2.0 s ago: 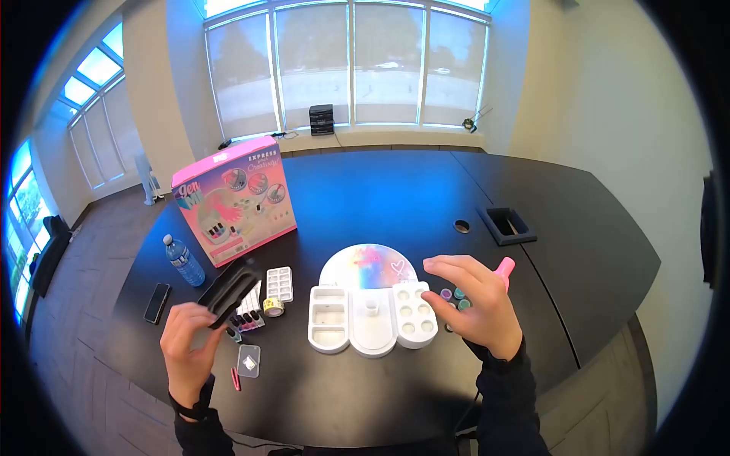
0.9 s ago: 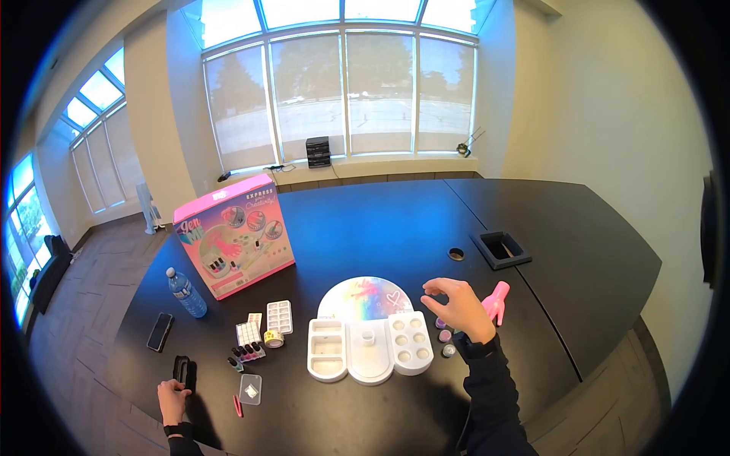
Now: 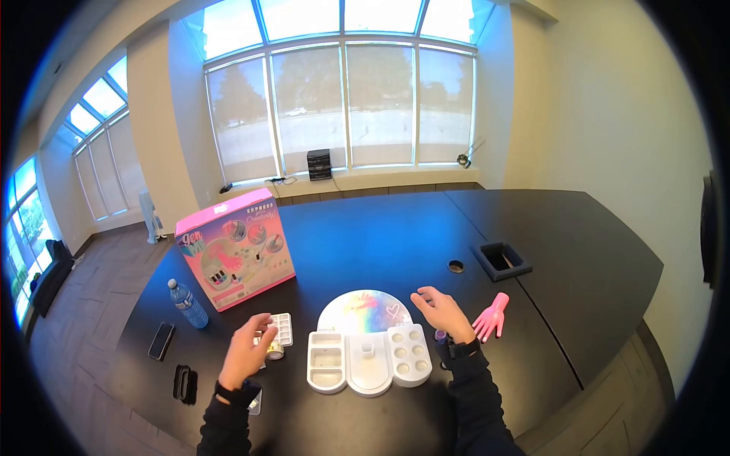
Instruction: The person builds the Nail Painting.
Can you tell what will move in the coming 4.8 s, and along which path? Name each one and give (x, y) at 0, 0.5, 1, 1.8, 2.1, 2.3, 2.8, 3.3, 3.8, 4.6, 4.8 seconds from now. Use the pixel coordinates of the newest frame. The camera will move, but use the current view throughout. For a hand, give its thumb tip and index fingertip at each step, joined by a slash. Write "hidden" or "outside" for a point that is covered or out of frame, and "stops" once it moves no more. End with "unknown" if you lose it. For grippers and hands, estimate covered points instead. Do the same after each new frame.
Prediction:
holographic semicircular backdrop: (364, 312) (364, 312) (363, 310) (363, 310) (362, 306) (362, 302) (365, 290) (364, 297) (364, 302) (364, 309) (364, 310)
left hand: (274, 327)/(269, 314) (317, 295)/(317, 297) (314, 292)/(315, 305) (309, 298)/(316, 308) (307, 298)/(317, 308) (305, 295)/(316, 302) (306, 292)/(316, 290) (309, 296)/(319, 298) (316, 302)/(318, 306) (320, 308)/(313, 313) (321, 310)/(313, 315)
right hand: (410, 294)/(419, 289) (407, 290)/(414, 292) (400, 299)/(409, 304) (400, 300)/(405, 306) (403, 298)/(407, 303) (406, 292)/(408, 298) (415, 287)/(419, 285) (411, 296)/(418, 296) (409, 300)/(418, 302) (411, 301)/(418, 309) (410, 304)/(417, 311)

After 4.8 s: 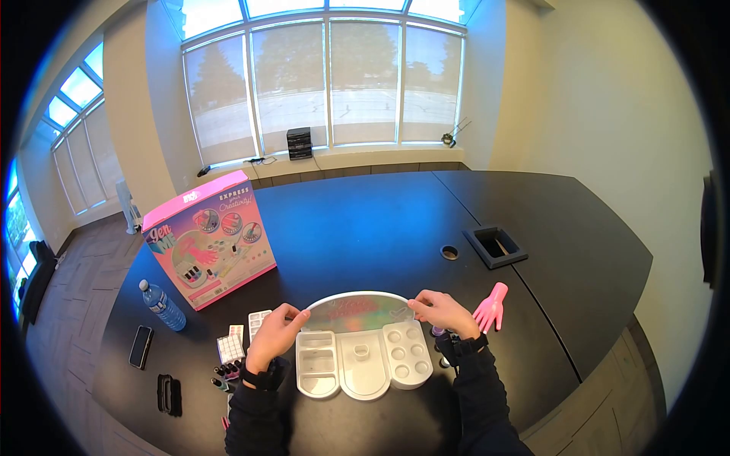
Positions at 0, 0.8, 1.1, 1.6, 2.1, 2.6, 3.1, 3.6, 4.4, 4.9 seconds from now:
pink mannequin hand: (490, 308) (490, 308) (486, 311) (489, 305) (491, 301) (486, 283) (439, 296) (378, 348) (365, 359) (362, 359)
left hand: (307, 310)/(299, 315) (313, 314)/(299, 296) (324, 322)/(313, 297) (330, 325)/(321, 301) unknown
right hand: (407, 299)/(414, 306) (451, 292)/(461, 285) (475, 303)/(491, 288) (473, 314)/(491, 291) (477, 317)/(493, 290) (474, 302)/(491, 269) (425, 330)/(447, 276) (377, 381)/(387, 325) (375, 364)/(369, 339) (371, 364)/(368, 341)

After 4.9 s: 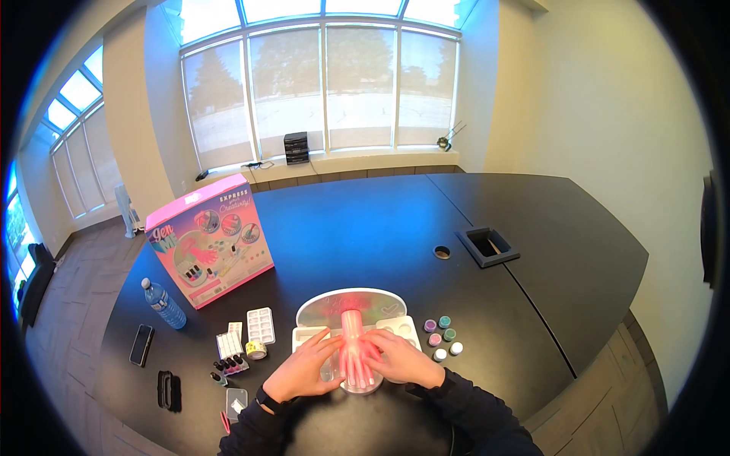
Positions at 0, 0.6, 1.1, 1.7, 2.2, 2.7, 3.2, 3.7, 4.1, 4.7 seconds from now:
left hand: (342, 376)/(344, 338) (343, 376)/(346, 337) (342, 376)/(344, 338) (342, 376)/(344, 339) (343, 377)/(345, 336) (346, 377)/(347, 336) (346, 376)/(347, 335) (331, 361)/(330, 329) (287, 327)/(280, 310) (274, 326)/(257, 311)
right hand: (364, 356)/(361, 335) (365, 355)/(362, 335) (362, 358)/(361, 337) (362, 358)/(361, 338) (362, 357)/(360, 335) (362, 362)/(359, 339) (362, 360)/(359, 338) (368, 354)/(365, 329) (374, 351)/(369, 327) (384, 345)/(382, 321)

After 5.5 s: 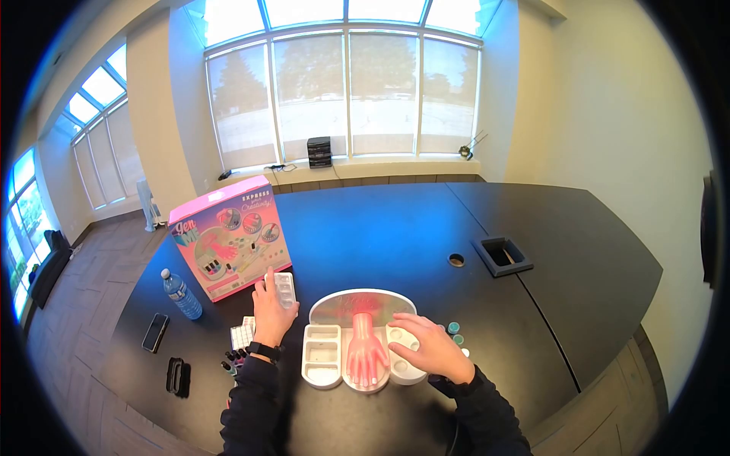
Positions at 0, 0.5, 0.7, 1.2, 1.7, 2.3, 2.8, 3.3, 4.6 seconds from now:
compartmented case of nail tips: (284, 291) (304, 308) (311, 317) (319, 321) stops
left hand: (294, 303)/(267, 264) (322, 315)/(288, 286) (329, 321)/(295, 296) (334, 326)/(304, 303) (327, 326)/(307, 301) (323, 328)/(305, 295) (323, 328)/(301, 290) (318, 320)/(294, 285) (306, 308)/(307, 303)

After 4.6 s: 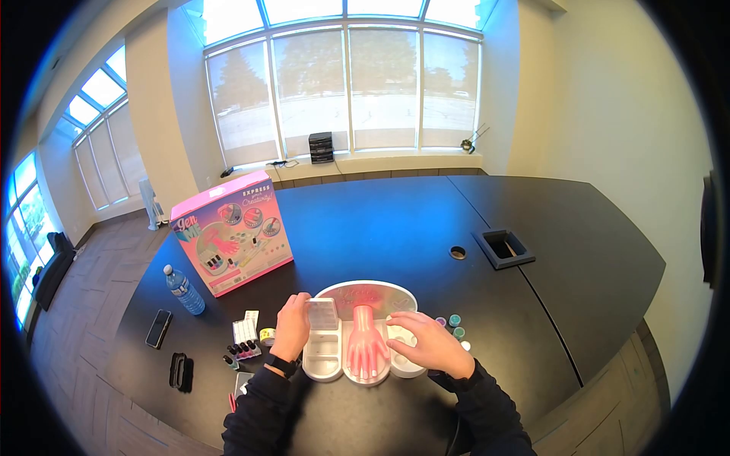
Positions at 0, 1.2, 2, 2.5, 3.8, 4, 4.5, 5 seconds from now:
narrow pink nail sticker sheet: (251, 320) (251, 320) (251, 320) (251, 324) (251, 315) (252, 308) (275, 306) (303, 311)
left hand: (307, 301)/(308, 296) (306, 303)/(305, 290) (257, 302)/(244, 297) (260, 312)/(244, 302) (258, 296)/(241, 288) (258, 285)/(242, 275) (272, 284)/(253, 284) (307, 303)/(286, 303)

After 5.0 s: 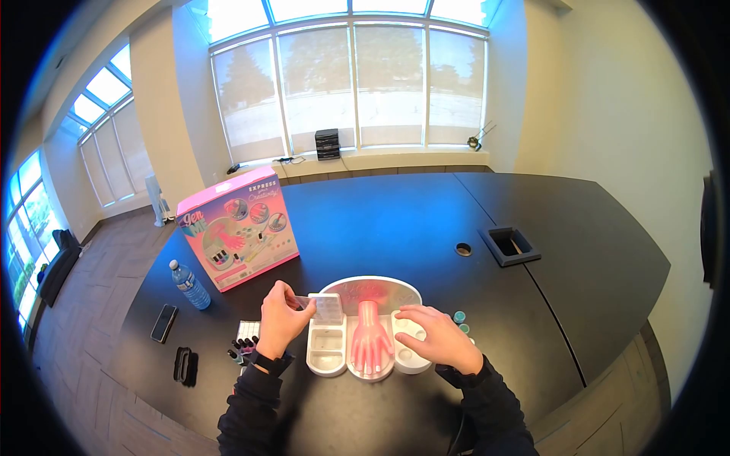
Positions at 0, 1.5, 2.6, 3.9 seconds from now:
narrow pink nail sticker sheet: (308, 306) (329, 311) (334, 309) (334, 309)
left hand: (312, 298)/(291, 297) (326, 300)/(305, 294) (257, 307)/(240, 302) (262, 321)/(242, 312)

